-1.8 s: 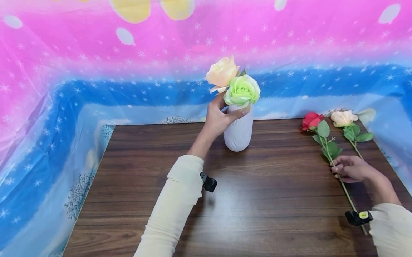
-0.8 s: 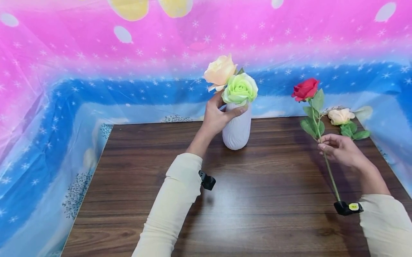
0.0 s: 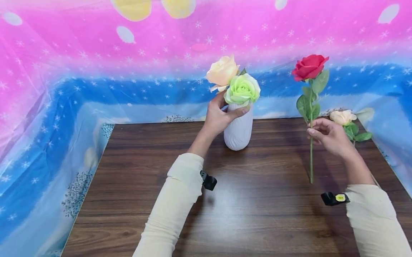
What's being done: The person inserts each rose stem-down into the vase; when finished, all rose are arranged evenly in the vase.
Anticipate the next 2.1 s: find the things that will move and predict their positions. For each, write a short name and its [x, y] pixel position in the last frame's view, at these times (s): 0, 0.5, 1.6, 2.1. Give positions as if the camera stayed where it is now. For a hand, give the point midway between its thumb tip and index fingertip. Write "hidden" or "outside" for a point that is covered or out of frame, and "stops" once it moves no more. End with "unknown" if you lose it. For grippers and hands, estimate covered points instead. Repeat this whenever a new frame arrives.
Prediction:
red rose: [311, 104] [316, 92] [325, 35] [328, 17]
right hand: [300, 130] [297, 113] [310, 42] [325, 10]

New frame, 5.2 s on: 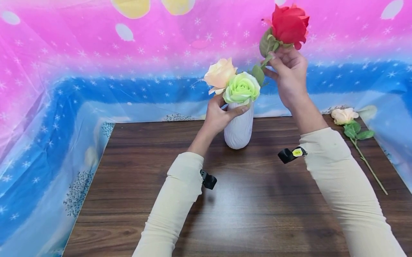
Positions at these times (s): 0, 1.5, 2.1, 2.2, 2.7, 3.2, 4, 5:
red rose: [268, 58] [255, 62] stops
right hand: [262, 54] [260, 86] [284, 109] [290, 114] [327, 132] [351, 141] [346, 148] unknown

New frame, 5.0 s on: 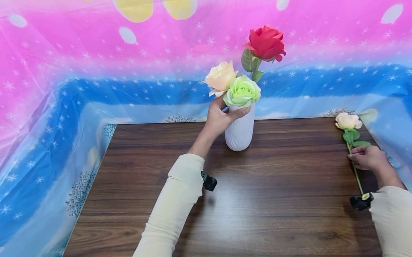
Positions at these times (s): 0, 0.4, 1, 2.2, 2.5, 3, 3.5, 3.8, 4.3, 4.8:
peach rose: hidden hidden [338, 136] [327, 86] [330, 62] [336, 40] [335, 30] [329, 31] [306, 43] [269, 62]

